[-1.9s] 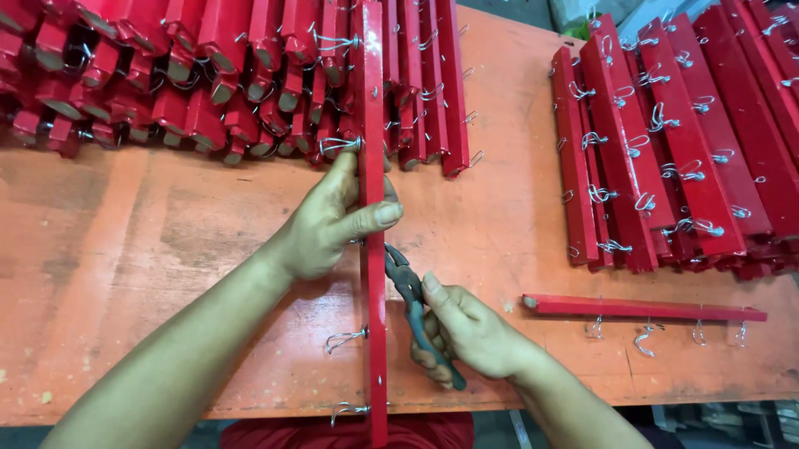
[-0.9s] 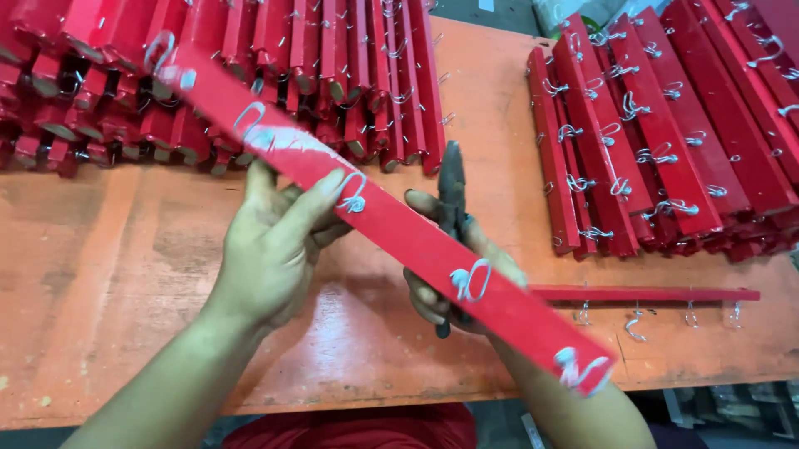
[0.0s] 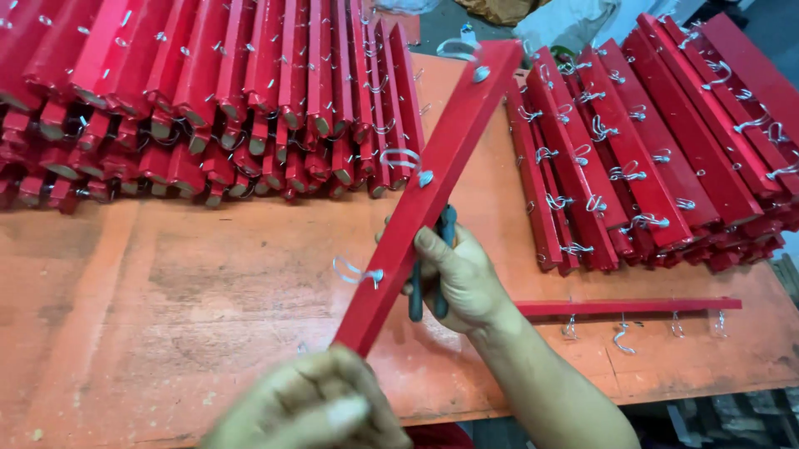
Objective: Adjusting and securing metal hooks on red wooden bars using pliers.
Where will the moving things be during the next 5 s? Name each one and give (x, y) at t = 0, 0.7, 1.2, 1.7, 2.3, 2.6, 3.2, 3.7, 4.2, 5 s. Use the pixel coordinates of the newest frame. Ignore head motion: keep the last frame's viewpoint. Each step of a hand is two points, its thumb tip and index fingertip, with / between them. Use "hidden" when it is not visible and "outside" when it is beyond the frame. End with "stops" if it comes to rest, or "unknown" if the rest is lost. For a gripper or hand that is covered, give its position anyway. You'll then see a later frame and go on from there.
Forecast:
red wooden bar with metal hooks: (402, 243) (349, 296) (349, 304) (323, 302) (293, 295) (297, 301) (299, 299) (295, 295) (337, 306) (291, 317)
pliers with grey and orange handles: (433, 256) (379, 272) (381, 277) (362, 278) (407, 284) (393, 287) (385, 281) (351, 325) (382, 289) (340, 291)
left hand: (362, 409)/(384, 402) (296, 238)/(302, 239) (294, 253)/(307, 254) (324, 289)/(333, 227) (323, 294)/(310, 244) (331, 307)/(315, 259) (329, 302)/(316, 250) (324, 287)/(310, 239) (346, 288)/(348, 250) (228, 136)/(269, 123)
right hand: (418, 234)/(394, 229) (344, 317)/(356, 303) (345, 323)/(365, 317) (319, 332)/(341, 313) (419, 308)/(417, 313) (409, 311)/(408, 319) (397, 299)/(424, 318) (364, 306)/(366, 357) (361, 348)/(362, 311) (304, 359)/(319, 325)

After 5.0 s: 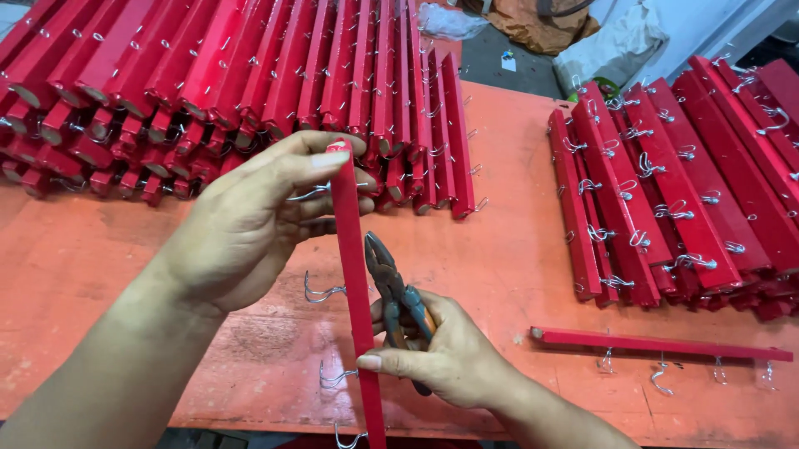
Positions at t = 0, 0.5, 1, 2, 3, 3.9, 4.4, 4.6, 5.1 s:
red wooden bar with metal hooks: (361, 318) (349, 316) (350, 324) (359, 290) (366, 252) (515, 161) (501, 135) (490, 126) (485, 116)
pliers with grey and orange handles: (397, 299) (421, 279) (448, 228) (394, 272) (395, 311) (411, 322) stops
left hand: (335, 158)/(361, 148) (361, 209)/(353, 153) (355, 223)/(346, 161) (367, 213)/(352, 153) (340, 102)/(323, 92) (425, 131)/(397, 98) (461, 240)/(462, 206) (461, 238)/(462, 194) (459, 224)/(451, 174)
right hand: (363, 359)/(375, 329) (409, 327)/(404, 313) (470, 250)/(456, 270) (412, 240)/(408, 320) (394, 337)/(400, 299) (497, 256)/(510, 265) (488, 165)/(504, 172) (479, 155)/(494, 162) (473, 145)/(486, 152)

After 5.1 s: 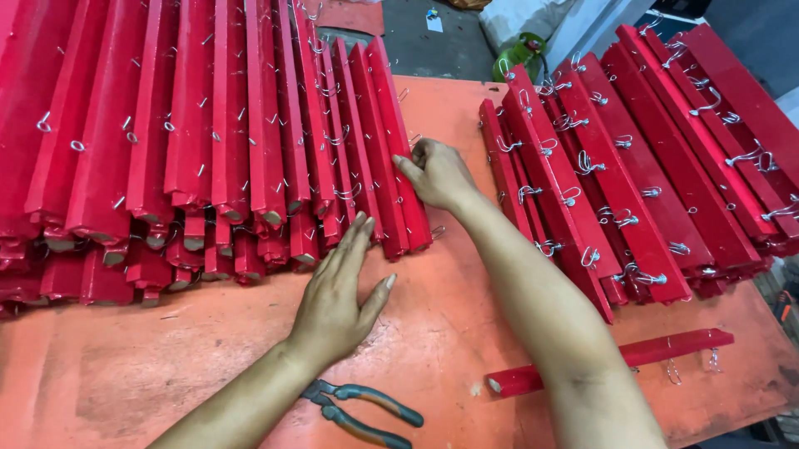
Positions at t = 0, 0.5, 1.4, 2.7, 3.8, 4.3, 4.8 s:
red wooden bar with metal hooks: (612, 185) (612, 185) (612, 185) (615, 163) (507, 255) (400, 314) (355, 346)
left hand: (391, 280)/(372, 221) (387, 280)/(368, 221) (421, 288)/(414, 231) (533, 240)/(526, 213) (479, 233)/(480, 219) (391, 318)/(402, 303) (337, 336)/(336, 337)
right hand: (398, 163)/(415, 166) (392, 159)/(410, 171) (540, 247)/(553, 236) (634, 194)/(639, 197) (518, 293)/(512, 294) (447, 295)/(424, 279) (365, 299)/(354, 292)

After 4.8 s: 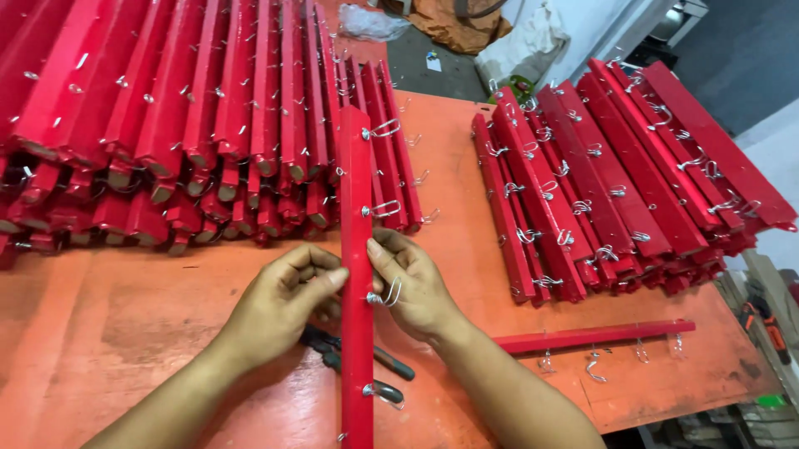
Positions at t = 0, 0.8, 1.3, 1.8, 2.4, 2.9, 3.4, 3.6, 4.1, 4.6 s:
red wooden bar with metal hooks: (357, 293) (321, 317) (324, 314) (340, 318) (344, 312) (345, 309) (347, 310) (342, 306) (347, 308) (342, 304)
left hand: (344, 275)/(343, 278) (329, 285)/(344, 277) (330, 285)/(346, 283) (348, 306)/(338, 302) (350, 311)/(340, 307) stops
right hand: (369, 246)/(359, 243) (359, 271)/(350, 260) (358, 272)/(352, 236) (396, 239)/(391, 256) (392, 242)/(386, 259) (395, 242)/(385, 258) (393, 245)/(393, 266) (390, 248)/(388, 246) (393, 243)/(387, 259) (392, 251)/(388, 243)

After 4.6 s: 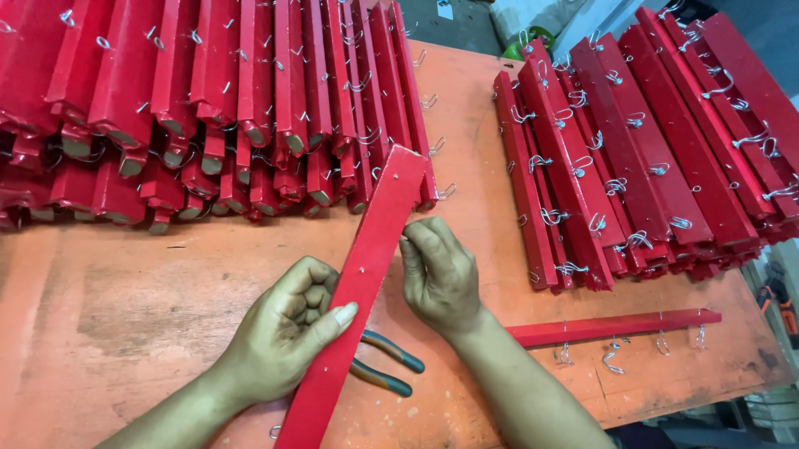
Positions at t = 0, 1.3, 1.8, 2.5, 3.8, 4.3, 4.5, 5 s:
red wooden bar with metal hooks: (350, 306) (352, 307) (349, 307) (348, 307) (353, 306) (307, 305) (311, 311) (368, 265)
left hand: (353, 310)/(341, 304) (354, 311)/(342, 308) (354, 310)/(341, 309) (351, 310)/(339, 307) (357, 306)/(343, 302) (327, 241)/(306, 249) (340, 231)/(311, 241) (368, 192)/(367, 193)
right hand: (407, 241)/(403, 232) (408, 229)/(403, 257) (411, 244)/(405, 250) (407, 243)/(406, 233) (407, 221)/(403, 247) (348, 296)/(329, 317) (345, 339)/(328, 351) (374, 271)/(369, 293)

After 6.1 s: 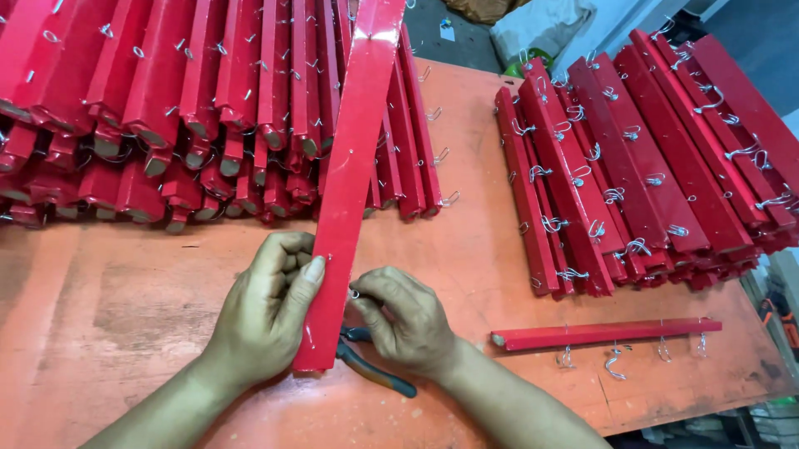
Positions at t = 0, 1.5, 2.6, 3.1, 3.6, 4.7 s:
left hand: (319, 266)/(320, 253) (323, 277)/(325, 259) (329, 284)/(325, 254) (324, 280)/(326, 260) (328, 285)/(323, 255) (330, 290)/(321, 255)
right hand: (358, 300)/(356, 288) (362, 303)/(361, 307) (357, 287)/(364, 316) (360, 307)/(357, 301) (360, 287)/(369, 316) (358, 291)/(365, 312)

